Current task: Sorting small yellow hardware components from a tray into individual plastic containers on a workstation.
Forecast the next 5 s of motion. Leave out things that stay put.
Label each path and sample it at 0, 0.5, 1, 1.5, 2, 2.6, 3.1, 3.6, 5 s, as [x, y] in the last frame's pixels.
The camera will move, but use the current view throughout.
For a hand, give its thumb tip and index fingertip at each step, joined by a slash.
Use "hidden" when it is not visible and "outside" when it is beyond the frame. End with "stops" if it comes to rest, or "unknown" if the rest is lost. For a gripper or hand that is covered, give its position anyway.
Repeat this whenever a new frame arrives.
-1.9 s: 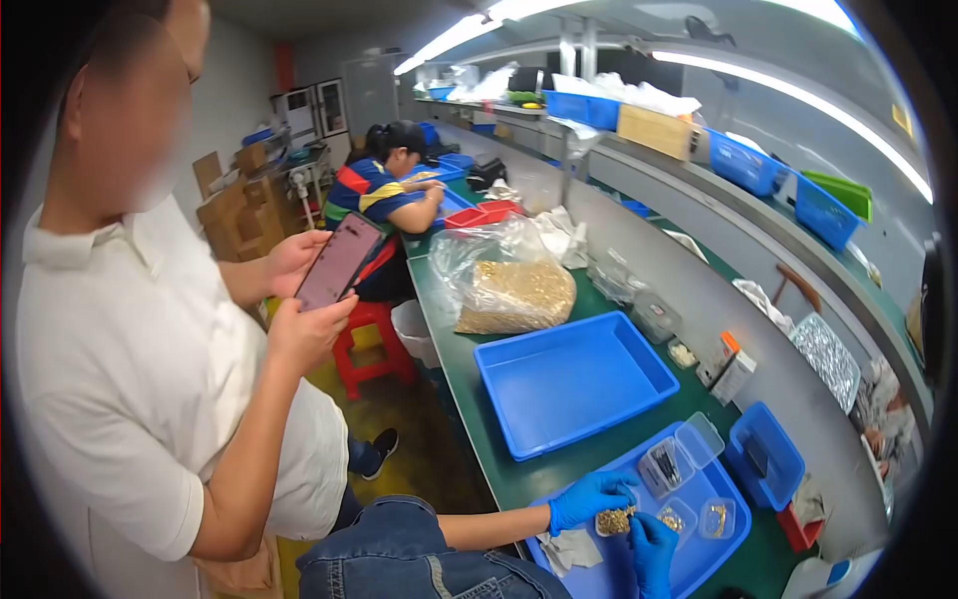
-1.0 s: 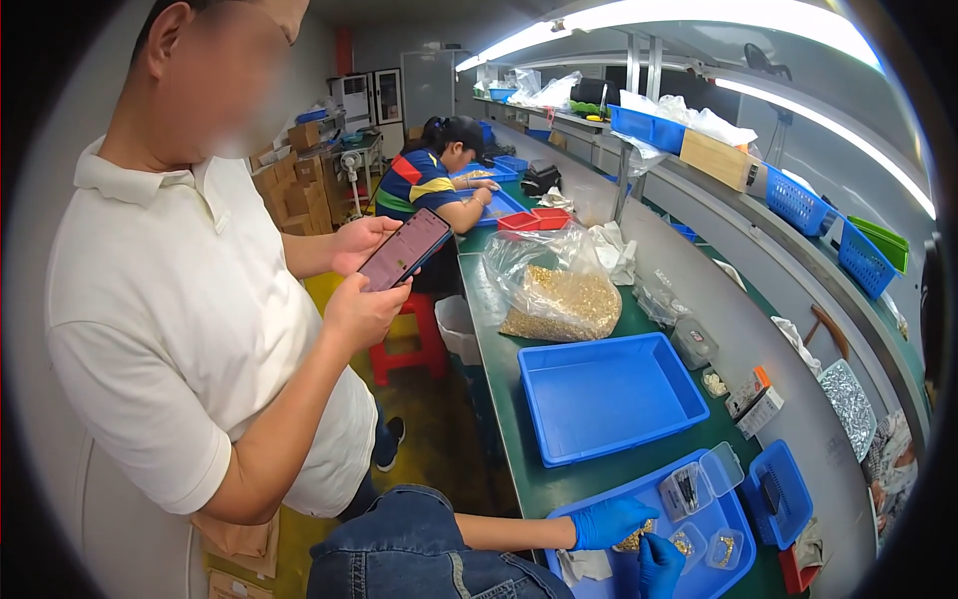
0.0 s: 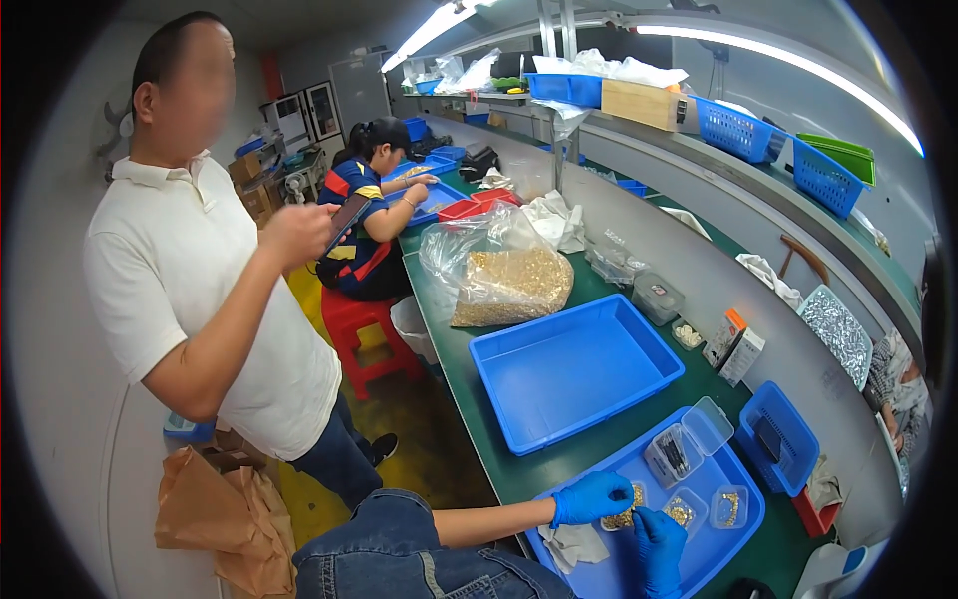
left hand: [627, 506]/[627, 502] [608, 511]/[611, 502] [614, 491]/[617, 488] [616, 494]/[627, 488] unknown

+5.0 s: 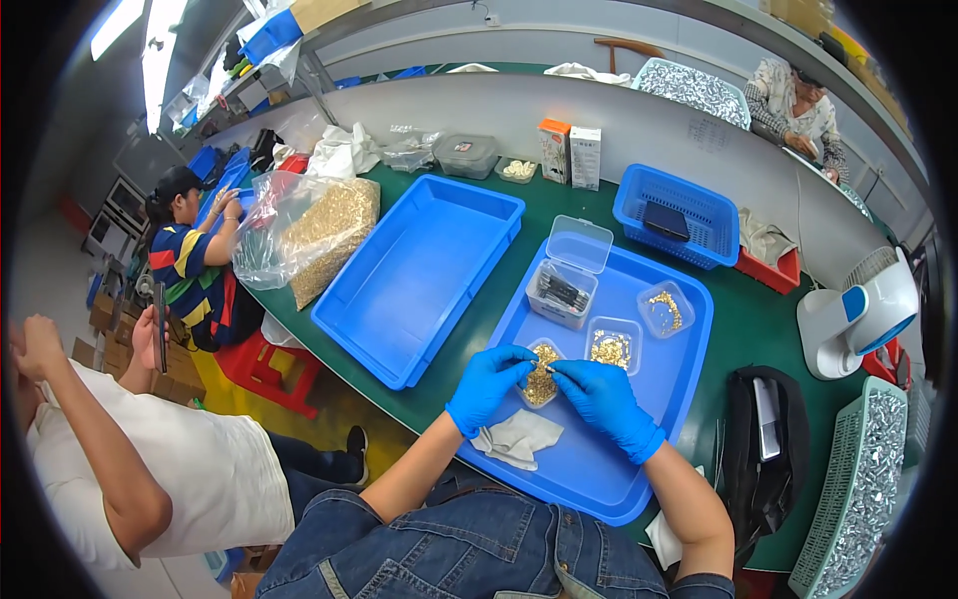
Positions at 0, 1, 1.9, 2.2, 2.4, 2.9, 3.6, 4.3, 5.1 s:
left hand: [531, 366]/[535, 359] [531, 367]/[538, 357] [527, 372]/[532, 341] [526, 369]/[528, 334] [527, 370]/[529, 337] [534, 373]/[545, 343] [532, 371]/[536, 363] stops
right hand: [558, 377]/[553, 363] [558, 378]/[553, 363] [558, 386]/[552, 376] [557, 384]/[549, 371] [557, 384]/[550, 372] [557, 380]/[552, 370] [560, 375]/[554, 361] [556, 383]/[550, 371] [555, 388]/[547, 383]

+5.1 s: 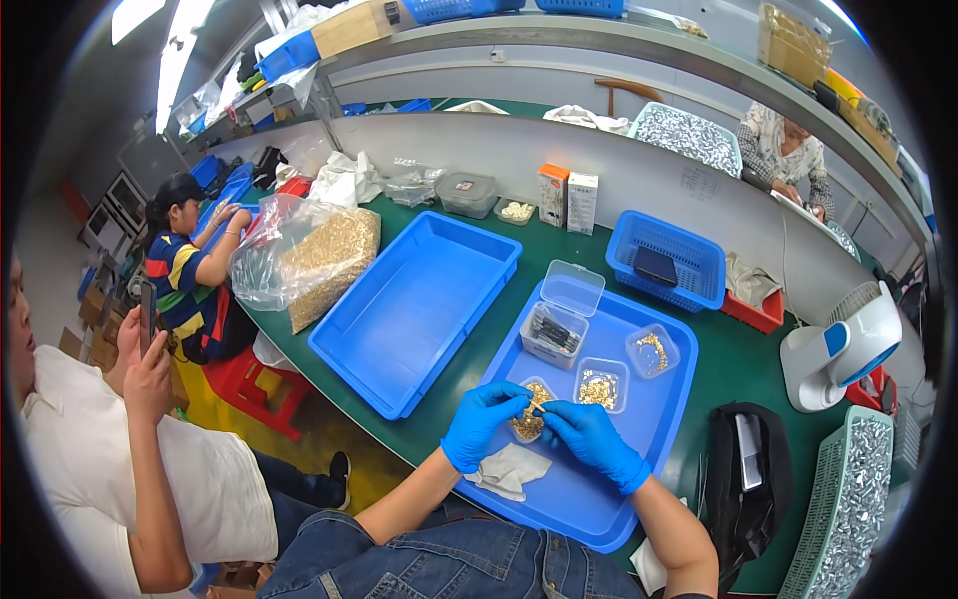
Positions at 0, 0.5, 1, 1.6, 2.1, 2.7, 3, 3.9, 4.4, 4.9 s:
thin metal pin for threading brass parts: [537, 406] [544, 399] [551, 400] [551, 398] [555, 393] [539, 395] [546, 395] [542, 394] [555, 389] [538, 398]
left hand: [523, 400]/[529, 393] [527, 402]/[532, 380] [401, 357]/[381, 275] [402, 334]/[397, 293] [544, 400]/[553, 386] [532, 395]/[540, 386] [532, 394]/[540, 383] [527, 394]/[531, 390] [530, 416]/[537, 404] [519, 398]/[525, 392]
right hand: [544, 423]/[536, 418] [551, 413]/[545, 405] [558, 411]/[551, 401] [558, 409]/[551, 400] [559, 405]/[552, 395] [546, 412]/[540, 401] [551, 412]/[543, 406] [551, 416]/[547, 401] [560, 402]/[557, 390] [551, 409]/[547, 398]

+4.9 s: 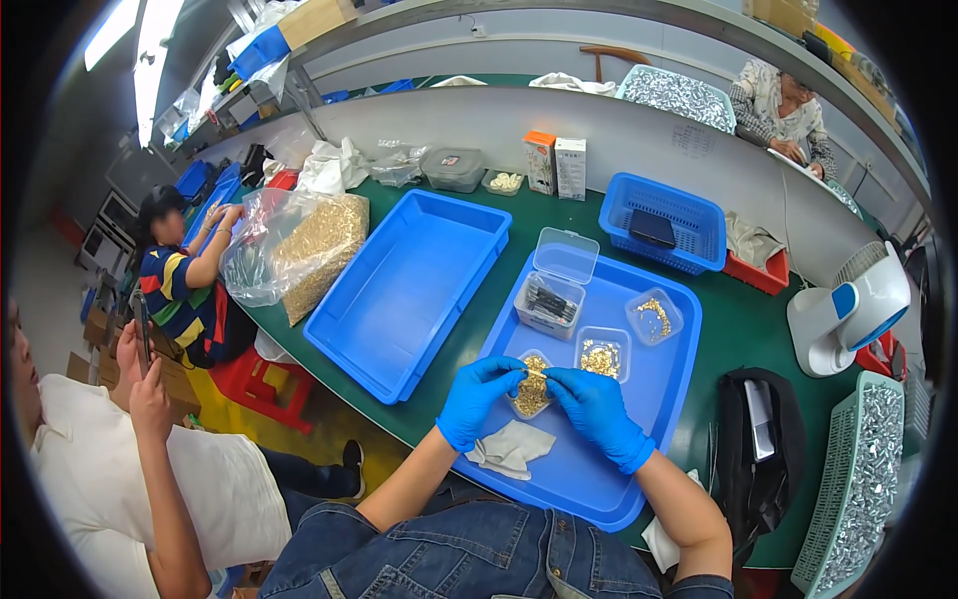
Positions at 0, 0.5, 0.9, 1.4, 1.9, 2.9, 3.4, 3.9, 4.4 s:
thin metal pin for threading brass parts: [537, 373] [536, 376] [535, 375] [534, 370] [535, 368] [528, 368] [558, 363] [554, 365] [564, 374]
right hand: [551, 384]/[547, 373] [549, 387]/[545, 375] [549, 391]/[544, 376] [549, 390]/[541, 372] [552, 390]/[542, 373] [545, 387]/[536, 372] [571, 376]/[561, 362] [571, 379]/[558, 364] [576, 385]/[565, 372]

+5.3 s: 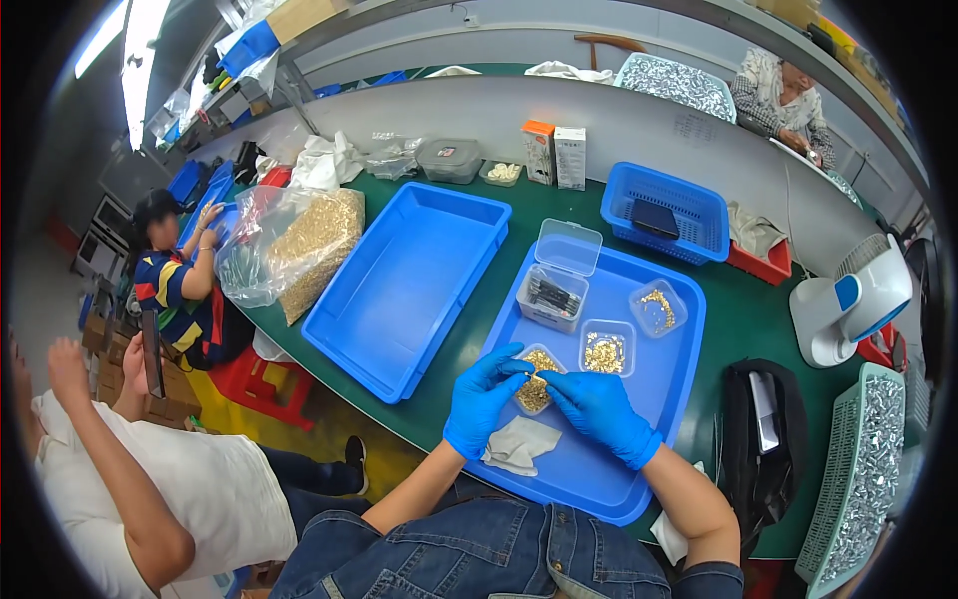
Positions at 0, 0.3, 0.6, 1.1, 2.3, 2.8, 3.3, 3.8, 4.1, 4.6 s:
thin metal pin for threading brass parts: [536, 374] [554, 361] [551, 366] [536, 375] [554, 362] [540, 369] [537, 374] [535, 377] [555, 361] [616, 330]
left hand: [521, 379]/[519, 347] [522, 374]/[525, 351] [529, 382]/[532, 371] [513, 371]/[519, 359] [522, 381]/[527, 364] [523, 374]/[526, 365] [519, 376]/[521, 356] [520, 379]/[520, 355] [542, 364]/[545, 337] [598, 352]/[603, 331]
right hand: [553, 393]/[541, 376] [557, 380]/[550, 362] [557, 382]/[550, 364] [551, 393]/[541, 377] [561, 377]/[550, 359] [556, 382]/[547, 365] [552, 388]/[545, 371] [551, 390]/[543, 373] [564, 377]/[554, 367] [627, 333]/[623, 318]

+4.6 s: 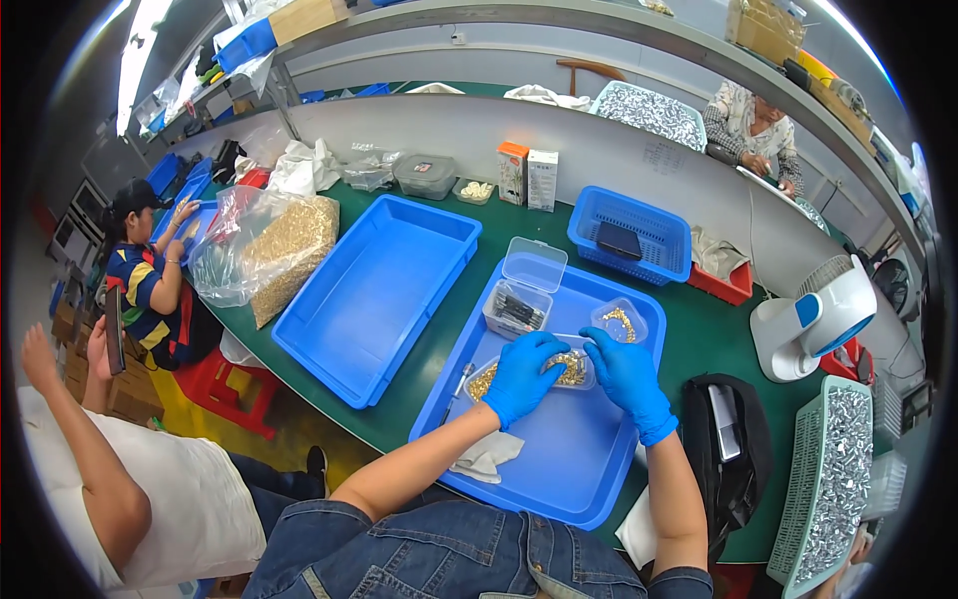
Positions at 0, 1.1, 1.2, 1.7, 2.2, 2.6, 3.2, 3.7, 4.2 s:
thin metal pin for threading brass parts: [578, 344] [589, 321] [587, 317] [608, 315] hidden hidden hidden hidden hidden
left hand: [561, 365]/[566, 346] [507, 369]/[509, 356] [465, 387]/[468, 376] [397, 492]/[406, 487] [426, 511]/[433, 513] [432, 521]/[437, 526] [375, 522]/[378, 529] [447, 427]/[447, 423] [450, 427]/[453, 425]
right hand: [589, 347]/[585, 334] [601, 339]/[600, 333] [599, 334]/[600, 328] [613, 337]/[614, 326] [649, 333]/[642, 331] [635, 336]/[628, 334] [572, 409]/[568, 402] [555, 430]/[553, 421] [563, 414]/[564, 405]

